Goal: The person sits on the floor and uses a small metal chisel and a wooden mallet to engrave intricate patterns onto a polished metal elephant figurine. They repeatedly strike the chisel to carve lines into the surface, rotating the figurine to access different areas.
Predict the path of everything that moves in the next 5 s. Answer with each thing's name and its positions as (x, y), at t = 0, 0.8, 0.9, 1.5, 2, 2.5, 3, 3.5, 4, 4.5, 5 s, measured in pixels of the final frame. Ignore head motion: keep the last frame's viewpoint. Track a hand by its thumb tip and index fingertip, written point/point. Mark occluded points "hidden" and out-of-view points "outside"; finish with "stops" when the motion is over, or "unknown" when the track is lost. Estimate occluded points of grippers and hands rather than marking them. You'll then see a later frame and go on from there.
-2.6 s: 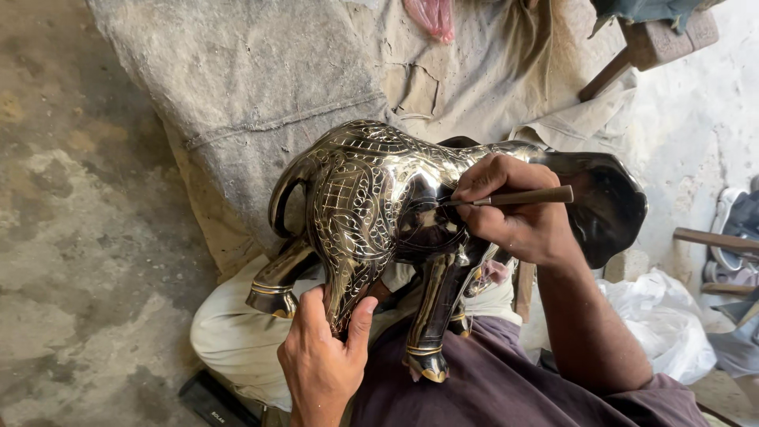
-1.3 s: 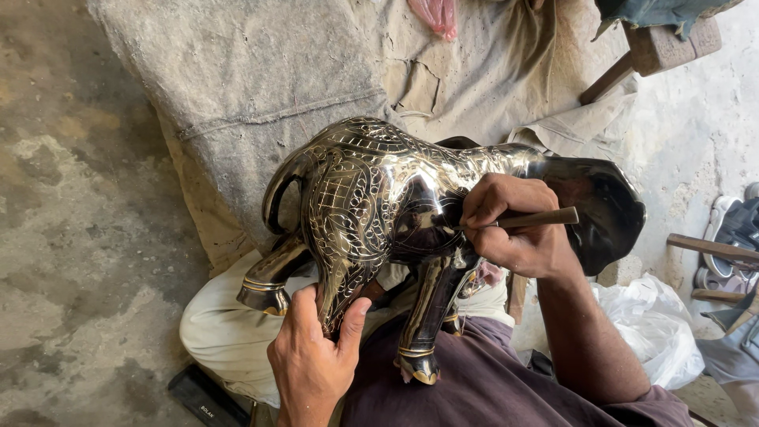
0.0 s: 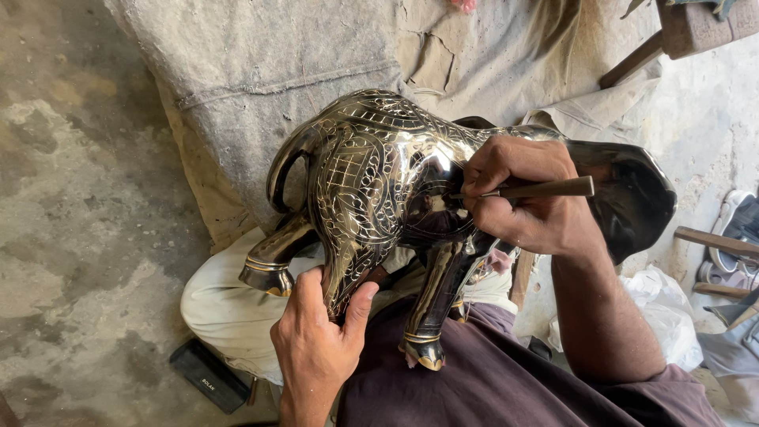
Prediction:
small metal chisel: (527, 191) (538, 216) (540, 220) (542, 230) (503, 260) (497, 247) (493, 248) (487, 259) (474, 272) (468, 276) (511, 261)
right hand: (481, 199)/(483, 194) (489, 213)/(498, 212) (491, 215)/(500, 217) (500, 231)/(507, 231) (464, 231)/(478, 234) (463, 216)/(479, 220) (456, 215)/(476, 219) (447, 229)/(468, 230) (435, 243)/(456, 242) (435, 249)/(453, 247) (480, 237)/(492, 240)

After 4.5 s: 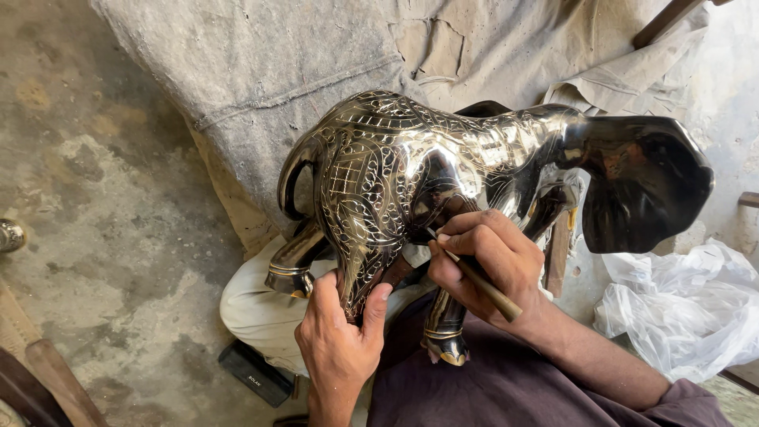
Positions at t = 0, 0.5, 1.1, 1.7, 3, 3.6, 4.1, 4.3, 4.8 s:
small metal chisel: (473, 274) (521, 254) (523, 253) (523, 252) (517, 261) (511, 263) (515, 242) (507, 239) (516, 226)
right hand: (439, 248)/(455, 245) (487, 230)/(499, 233) (488, 228)/(504, 229) (489, 227)/(502, 230) (476, 233)/(492, 235) (471, 246)/(483, 244) (463, 236)/(473, 230) (458, 239)/(470, 228) (462, 225)/(471, 222)

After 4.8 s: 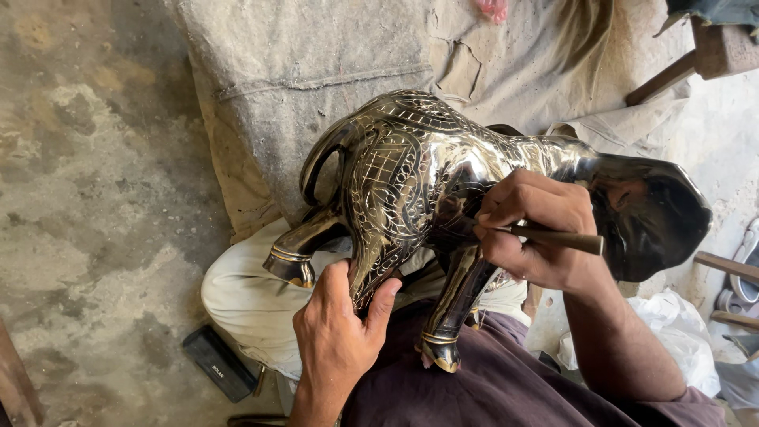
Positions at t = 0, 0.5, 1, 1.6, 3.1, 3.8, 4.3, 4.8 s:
small metal chisel: (536, 234) (537, 244) (538, 260) (542, 253) (534, 260) (537, 227) (539, 235) outside
right hand: (483, 227)/(493, 225) (486, 233)/(494, 226) (486, 241)/(495, 237) (507, 226)/(515, 228) (491, 230)/(499, 237) (484, 217)/(498, 214) (494, 227)/(498, 226) (754, 254)/(751, 254)

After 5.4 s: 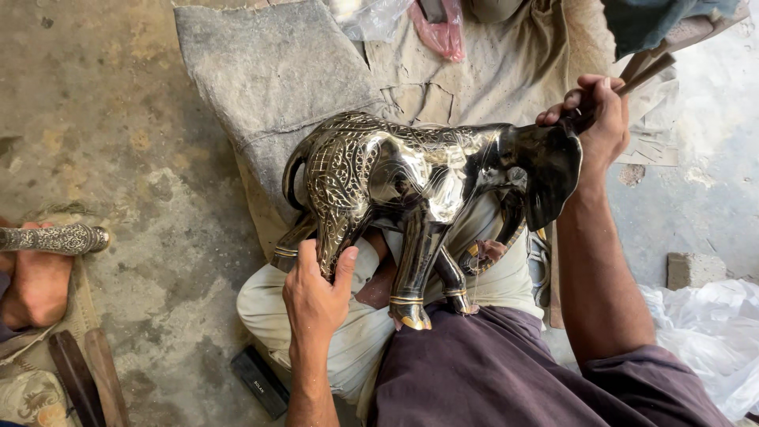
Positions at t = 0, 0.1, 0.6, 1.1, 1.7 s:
engraved metal elephant figurine: (417, 174) (415, 175) (434, 191) (408, 229) (372, 224)
small metal chisel: (621, 91) (628, 88) (666, 128) (576, 274) (507, 235)
left hand: (353, 250)/(327, 253) (352, 254)/(326, 256) (344, 257)/(316, 242) (294, 253)/(280, 231) (272, 262)/(259, 248)
right hand: (604, 83)/(588, 83) (611, 81)/(591, 79) (642, 116)/(615, 124) (569, 274)/(540, 278) (483, 245)/(480, 234)

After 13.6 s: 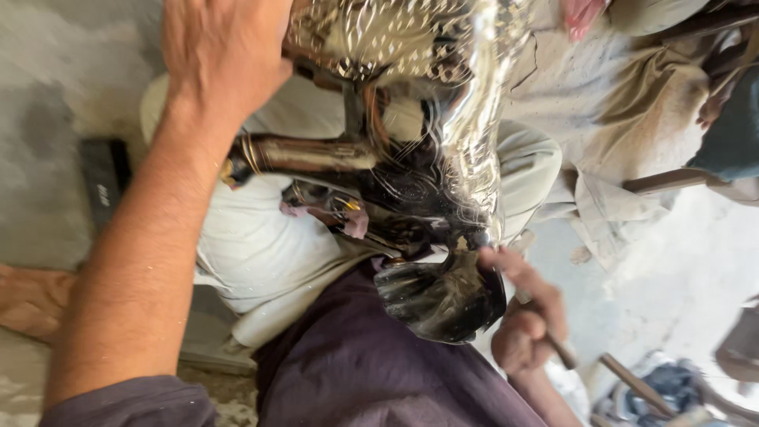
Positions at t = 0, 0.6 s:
small metal chisel: (546, 334) outside
right hand: (543, 305)/(517, 274) outside

